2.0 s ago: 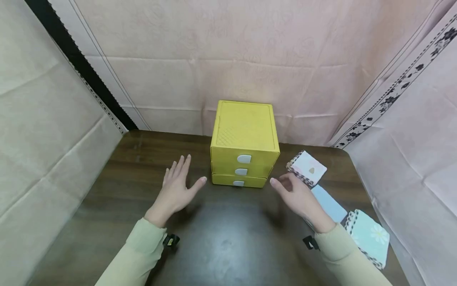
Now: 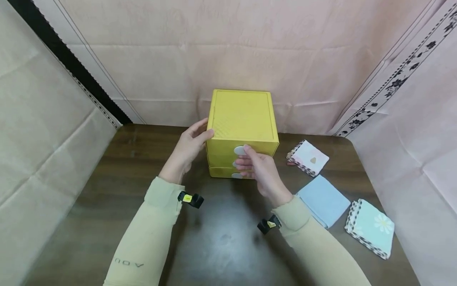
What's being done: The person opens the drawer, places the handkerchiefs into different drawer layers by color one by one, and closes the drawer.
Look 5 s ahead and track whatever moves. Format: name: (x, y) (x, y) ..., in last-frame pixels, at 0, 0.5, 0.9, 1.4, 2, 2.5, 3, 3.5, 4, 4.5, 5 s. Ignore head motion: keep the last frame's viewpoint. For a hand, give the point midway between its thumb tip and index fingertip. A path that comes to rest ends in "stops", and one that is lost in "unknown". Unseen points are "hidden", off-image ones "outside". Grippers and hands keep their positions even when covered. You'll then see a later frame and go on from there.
yellow plastic drawer with white handle: (241, 149) (241, 153) (241, 161) (242, 169) stops
folded plain blue handkerchief: (323, 201) (323, 201) (323, 201) (323, 201) (323, 201) (323, 201) (323, 201) (323, 201) (316, 202) (316, 203) (314, 208)
right hand: (239, 153) (239, 157) (240, 174) (241, 192) (265, 198) (313, 184) (329, 179) (325, 182) (322, 186) (322, 189) (323, 193)

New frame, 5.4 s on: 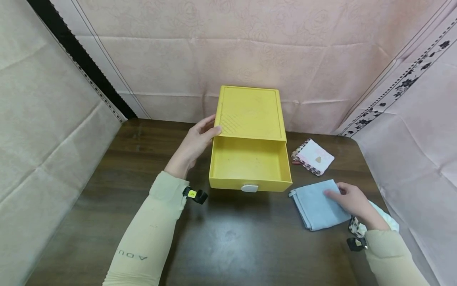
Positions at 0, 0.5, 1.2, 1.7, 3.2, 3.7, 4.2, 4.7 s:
folded plain blue handkerchief: (320, 205) (333, 184) (316, 145) (250, 156) (248, 163) stops
right hand: (326, 192) (341, 171) (331, 127) (257, 137) (256, 155) (262, 157) (266, 154) (276, 159)

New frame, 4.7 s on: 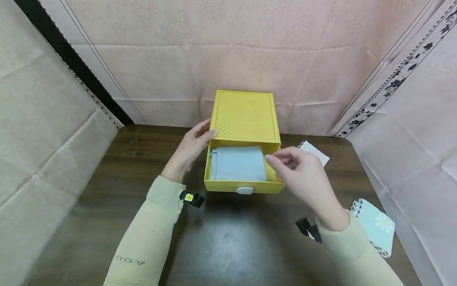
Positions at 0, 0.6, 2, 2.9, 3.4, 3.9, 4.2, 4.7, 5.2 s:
yellow plastic drawer with white handle: (244, 171) (244, 171) (244, 165) (244, 150) stops
right hand: (268, 159) (259, 190) (245, 185) (244, 158) (244, 156) (245, 164) (243, 170) (237, 165) (236, 167)

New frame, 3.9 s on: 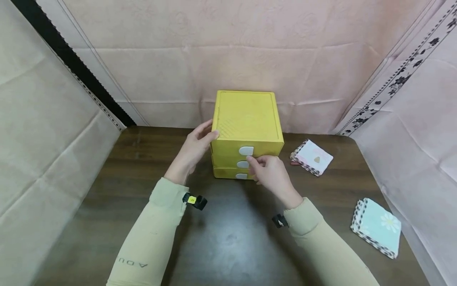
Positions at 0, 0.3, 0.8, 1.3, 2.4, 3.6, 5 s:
yellow plastic drawer with white handle: (243, 164) (243, 164) (243, 163) (244, 164) (245, 180) stops
right hand: (247, 164) (245, 170) (240, 166) (239, 168) (241, 201) (300, 194) (315, 155)

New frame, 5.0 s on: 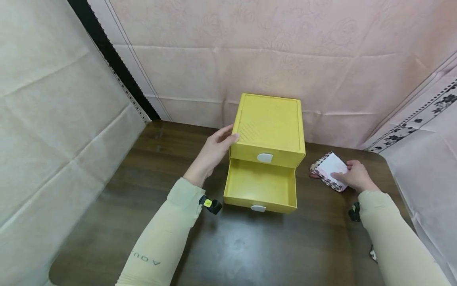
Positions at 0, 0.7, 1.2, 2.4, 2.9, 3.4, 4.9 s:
white-pink handkerchief with checkered trim: (331, 172) (326, 184) (326, 185) (322, 188) (337, 193) (346, 181) (260, 178)
right hand: (338, 169) (335, 182) (334, 182) (328, 186) (342, 192) (352, 181) (263, 176)

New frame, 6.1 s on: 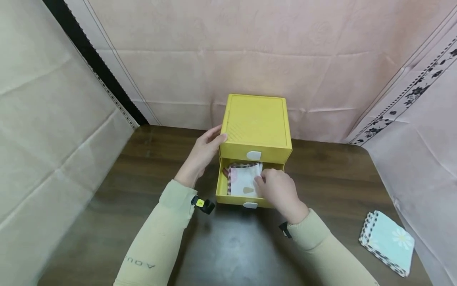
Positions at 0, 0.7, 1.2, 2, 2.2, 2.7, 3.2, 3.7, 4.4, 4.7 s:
yellow plastic drawer with white handle: (251, 187) (251, 187) (251, 187) (250, 184) (250, 183) (250, 180) (251, 171) (252, 168) stops
right hand: (258, 182) (279, 183) (280, 215) (252, 206) (252, 204) (253, 194) (254, 174) (254, 170) (254, 171) (251, 179)

